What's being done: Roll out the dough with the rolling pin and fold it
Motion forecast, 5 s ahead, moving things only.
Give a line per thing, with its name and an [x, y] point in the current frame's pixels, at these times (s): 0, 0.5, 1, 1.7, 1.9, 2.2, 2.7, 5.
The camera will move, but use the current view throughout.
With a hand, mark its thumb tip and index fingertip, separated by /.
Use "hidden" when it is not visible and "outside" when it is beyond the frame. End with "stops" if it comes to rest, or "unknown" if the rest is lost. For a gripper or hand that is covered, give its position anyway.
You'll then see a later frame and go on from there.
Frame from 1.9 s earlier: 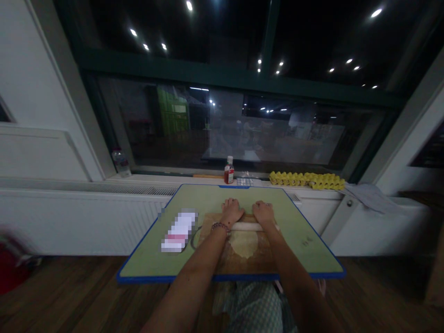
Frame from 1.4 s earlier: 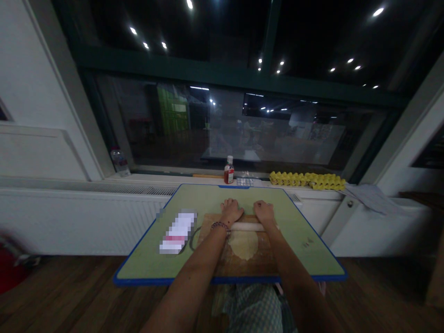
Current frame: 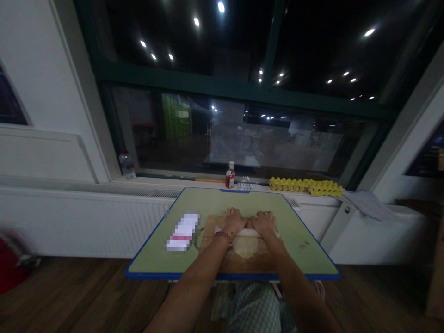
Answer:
left hand: [245, 220]/[240, 217] [245, 219]/[240, 216] [243, 214]/[242, 211] [243, 211]/[242, 208] stops
right hand: [253, 217]/[257, 216] [253, 217]/[257, 217] [256, 211]/[256, 211] [257, 208]/[256, 209] [257, 208]/[256, 209] [258, 206]/[256, 207] [257, 206]/[255, 207] [247, 216]/[248, 215]

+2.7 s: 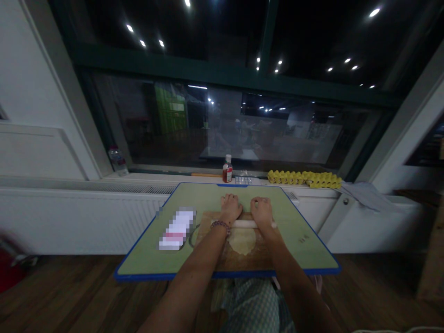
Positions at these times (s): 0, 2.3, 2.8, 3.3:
right hand: [255, 201]/[253, 202] [245, 211]/[245, 210] [244, 209]/[245, 209] [243, 207]/[245, 207]

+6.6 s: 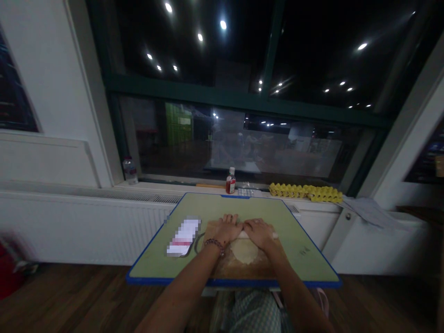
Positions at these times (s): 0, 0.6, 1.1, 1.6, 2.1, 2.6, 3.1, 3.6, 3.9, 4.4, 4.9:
wooden rolling pin: [244, 235] [245, 235] [270, 225] [269, 225] [268, 225] [265, 225] [264, 225] [261, 227] [259, 228] [246, 238] [245, 240]
left hand: [241, 225]/[240, 221] [241, 219]/[239, 215] [251, 255]/[252, 227] [250, 256]/[248, 234] [250, 273]/[258, 243] [255, 248]/[255, 231] [250, 257]/[254, 233] [245, 228]/[244, 227] [220, 211]/[223, 203] [234, 216]/[236, 209] [235, 226]/[234, 218]
right hand: [247, 226]/[244, 227] [241, 239]/[242, 231] [264, 221]/[266, 219] [261, 222]/[262, 218] [261, 222]/[262, 218] [259, 223]/[259, 219] [257, 225]/[258, 219] [255, 225]/[255, 221] [251, 228]/[251, 222] [242, 244]/[237, 235] [251, 227]/[250, 226]

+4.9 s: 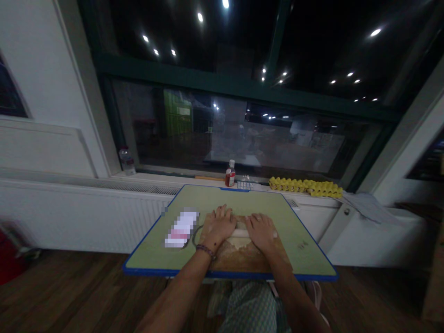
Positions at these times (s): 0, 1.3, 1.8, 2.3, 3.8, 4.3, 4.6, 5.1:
wooden rolling pin: [243, 233] [244, 235] [243, 229] [244, 236] [245, 244] [243, 237] [245, 244] [245, 235]
left hand: [233, 219]/[233, 211] [237, 222]/[237, 210] [232, 211]/[230, 202] [236, 222]/[234, 216] [239, 233]/[243, 224] [236, 225]/[236, 215] [238, 235]/[242, 225] [236, 219]/[232, 209]
right hand: [250, 221]/[248, 219] [247, 225]/[242, 220] [246, 213]/[250, 210] [246, 226]/[244, 221] [250, 237]/[247, 229] [246, 226]/[244, 219] [247, 239]/[244, 227] [242, 223]/[239, 217]

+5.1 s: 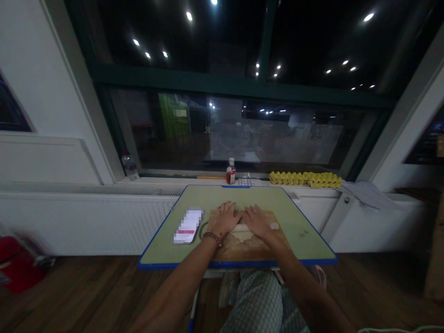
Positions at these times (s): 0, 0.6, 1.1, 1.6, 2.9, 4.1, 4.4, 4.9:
wooden rolling pin: [248, 228] [249, 230] [246, 229] [248, 232] [247, 236] [254, 210] [271, 209] [268, 209]
left hand: [238, 213]/[235, 205] [241, 219]/[238, 210] [230, 214]/[227, 204] [230, 218]/[230, 208] [235, 227]/[237, 216] [236, 203]/[239, 199] [249, 218]/[247, 209] [253, 233]/[246, 218]
right hand: [245, 216]/[242, 212] [266, 205]/[267, 207] [265, 207]/[267, 208] [265, 213]/[267, 212] [263, 223]/[262, 214] [247, 211]/[249, 207] [263, 203]/[265, 198] [260, 205]/[262, 201]

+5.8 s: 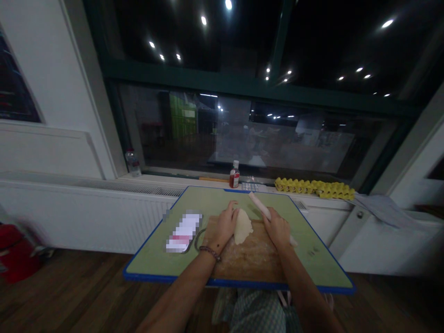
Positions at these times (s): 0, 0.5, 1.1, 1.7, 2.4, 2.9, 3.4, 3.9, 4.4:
wooden rolling pin: [273, 218] [272, 219] [272, 219] [272, 220] [270, 221] [266, 222] [261, 224] [265, 221] [266, 222]
flat round of dough: [241, 227] [244, 238] [243, 229] [257, 233] [256, 232] [254, 234] [252, 236] stops
left hand: [237, 209]/[238, 205] [247, 224]/[248, 217] [239, 212]/[237, 218] [250, 229]/[249, 234] [241, 223]/[247, 221] [245, 223]/[247, 220] [254, 242]/[253, 219] [252, 244]/[248, 222] [250, 248]/[247, 225]
right hand: [264, 215]/[266, 212] [263, 215]/[265, 212] [263, 216]/[265, 212] [263, 216]/[265, 213] [261, 219]/[264, 216] [256, 221]/[257, 218] [252, 225]/[253, 221] [256, 220]/[257, 217] [256, 221]/[258, 219]

